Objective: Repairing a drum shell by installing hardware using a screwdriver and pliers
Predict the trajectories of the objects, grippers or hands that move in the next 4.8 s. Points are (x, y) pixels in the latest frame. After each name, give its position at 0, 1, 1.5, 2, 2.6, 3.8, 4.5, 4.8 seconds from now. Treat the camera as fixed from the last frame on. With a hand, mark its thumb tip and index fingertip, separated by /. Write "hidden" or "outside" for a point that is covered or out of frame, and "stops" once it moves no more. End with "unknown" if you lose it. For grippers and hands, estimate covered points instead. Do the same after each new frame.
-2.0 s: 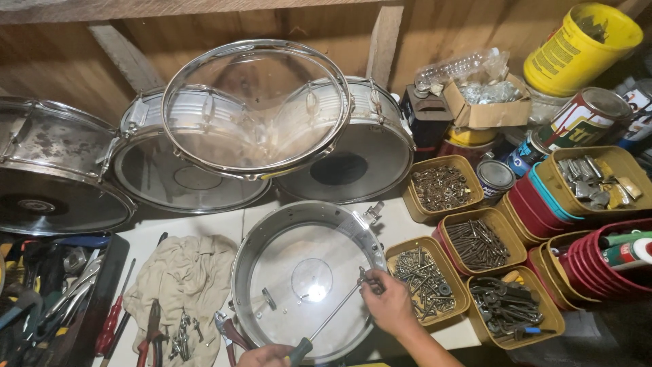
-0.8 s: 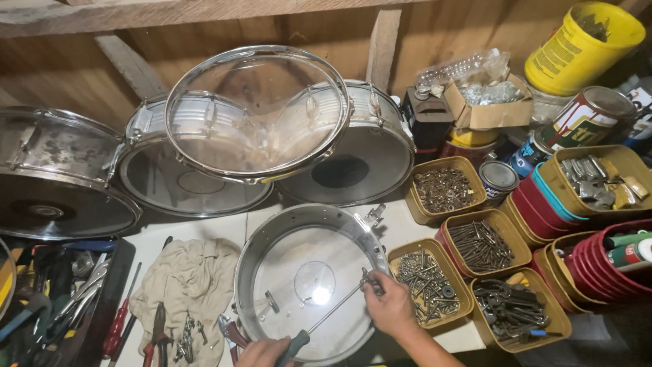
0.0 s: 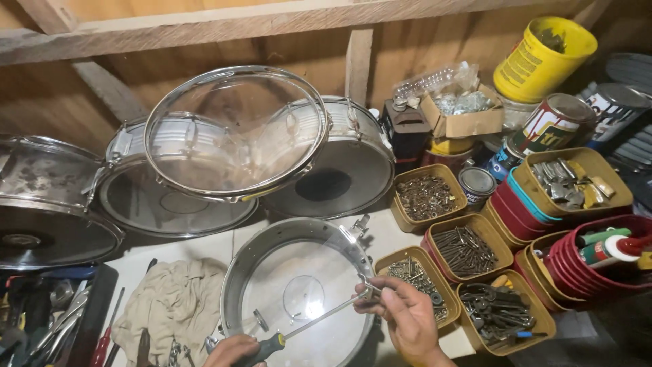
long screwdriver with green and yellow handle: (293, 332) (294, 329) (280, 314) (283, 313) (276, 321) outside (273, 336) (288, 292)
cutting pliers with dark red handles: (214, 349) (214, 349) (214, 349) (214, 349) (214, 349) outside (285, 329) (314, 311)
small metal drum bracket with screw: (368, 292) (365, 293) (356, 298) (351, 303) (338, 311) (323, 303) (314, 311) (309, 315)
left hand: (267, 365)/(260, 343) outside/(260, 346) (262, 360)/(263, 342) (266, 362)/(282, 354) (282, 365)/(281, 347) outside (288, 338)/(282, 360) (309, 329)/(298, 319)
right hand: (386, 294)/(370, 282) (372, 293)/(368, 282) (353, 313)/(357, 291) (350, 314)/(353, 299) (336, 324)/(337, 309) (332, 306)/(324, 300) (307, 315)/(296, 312) (318, 321)/(312, 312)

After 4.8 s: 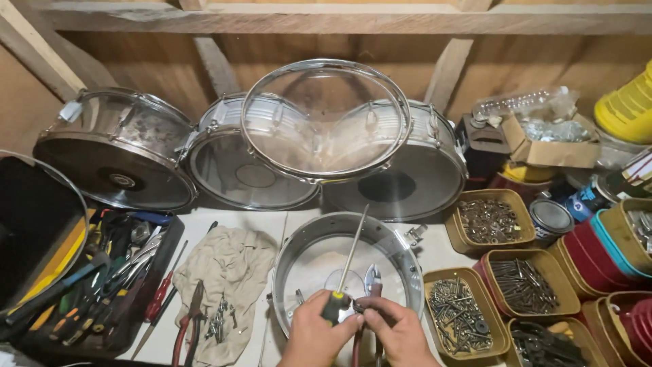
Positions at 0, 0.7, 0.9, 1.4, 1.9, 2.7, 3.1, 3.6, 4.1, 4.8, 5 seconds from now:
long screwdriver with green and yellow handle: (342, 278) (317, 255) (310, 261) (295, 265) (305, 266) (313, 262) (314, 264) (318, 265) (336, 276) (327, 309) (327, 312)
cutting pliers with dark red handles: (373, 301) (385, 299) (373, 315) (414, 290) (416, 304) (384, 317) (387, 317) (389, 318) (401, 323) (460, 319) (463, 321)
small metal drum bracket with screw: (358, 305) (350, 295) (339, 288) (328, 287) (338, 296) (343, 299) (345, 300) (349, 301) (361, 316) (412, 308) (414, 309)
left hand: (357, 317)/(347, 306) (344, 291)/(337, 286) (335, 291)/(334, 291) (321, 291)/(321, 291) (332, 296)/(329, 295) (336, 297)/(337, 296) (340, 296)/(338, 296) (341, 298)/(340, 299) (355, 312)/(356, 311) (295, 326)/(301, 307) (294, 329)/(302, 312)
right hand: (366, 313)/(359, 303) (378, 316)/(389, 266) (370, 333)/(383, 291) (411, 295)/(402, 286) (406, 318)/(400, 296) (411, 353)/(385, 323) (424, 355)/(391, 321) (427, 351)/(393, 320) (441, 346)/(419, 317) (501, 348)/(476, 301) (506, 352)/(480, 301)

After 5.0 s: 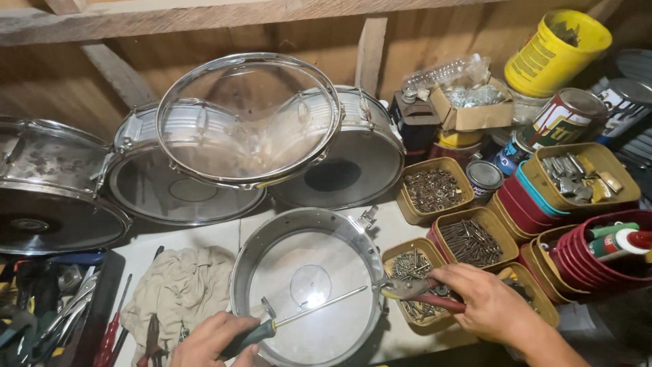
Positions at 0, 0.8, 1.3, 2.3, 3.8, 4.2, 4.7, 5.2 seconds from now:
long screwdriver with green and yellow handle: (288, 319) (288, 325) (279, 326) (267, 311) (252, 292) (255, 287) (256, 283) (259, 280)
cutting pliers with dark red handles: (420, 295) (413, 298) (409, 310) (397, 308) (370, 321) stops
small metal drum bracket with screw: (378, 292) (372, 295) (367, 312) (356, 308) (335, 309) stops
left hand: (255, 346)/(261, 325) (254, 352)/(260, 332) (244, 349)/(251, 326) (225, 325)/(215, 299) (212, 271)/(205, 256) (215, 273)/(197, 247) (213, 253)/(209, 256) (225, 262)/(201, 239)
right hand: (464, 312)/(434, 271) (454, 310)/(426, 277) (421, 337)/(417, 288) (431, 319)/(406, 288) (389, 338)/(376, 312) (390, 337)/(377, 310) (391, 337)/(376, 311) (392, 336)/(372, 316)

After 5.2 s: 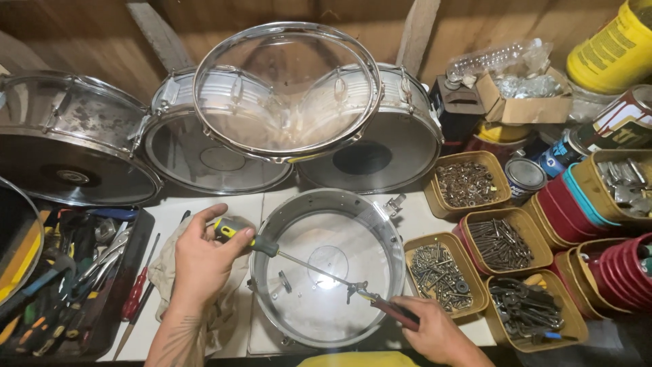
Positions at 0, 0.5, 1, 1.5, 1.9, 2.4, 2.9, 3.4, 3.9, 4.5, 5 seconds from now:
left hand: (250, 233)/(228, 207) (242, 216)/(240, 219) (241, 240)/(242, 210) (246, 228)/(227, 199) (243, 216)/(244, 211) (241, 227)/(238, 208) (238, 242)/(235, 208) (245, 214)/(228, 207) (243, 226)/(242, 205) (246, 216)/(233, 213) (245, 227)/(244, 205)

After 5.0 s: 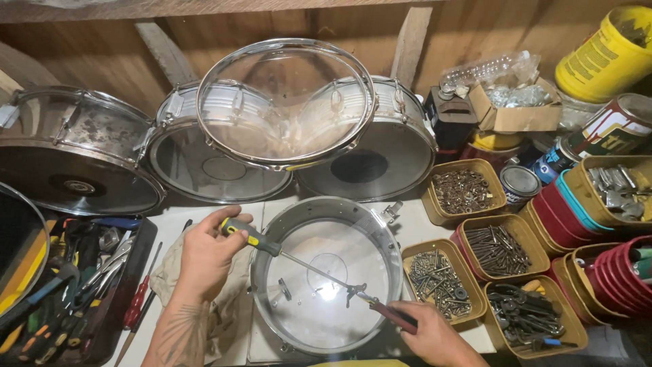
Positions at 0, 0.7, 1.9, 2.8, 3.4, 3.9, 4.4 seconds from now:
left hand: (244, 232)/(243, 211) (245, 229)/(232, 203) (243, 234)/(235, 213) (237, 235)/(242, 212) (243, 226)/(238, 208) (241, 219)/(240, 207) (240, 220)/(237, 204)

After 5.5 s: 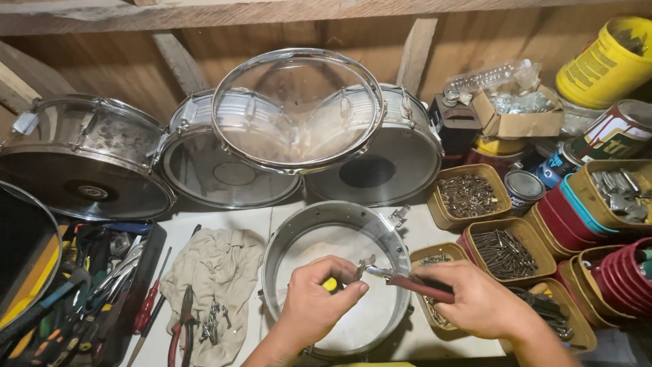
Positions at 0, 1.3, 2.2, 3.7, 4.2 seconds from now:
cutting pliers with dark red handles: (405, 281) (394, 293) (404, 279) (417, 278) (404, 287)
small metal drum bracket with screw: (363, 267) (353, 260) (355, 256) (363, 256) (361, 255)
left hand: (362, 287)/(352, 291) (345, 270)/(346, 272) (349, 268)/(347, 274) (357, 270)/(353, 274) (355, 269)/(352, 274)
right hand: (442, 305)/(406, 277) (420, 316)/(398, 319) (402, 299)/(403, 303) (418, 317)/(411, 302) (414, 321)/(385, 296)

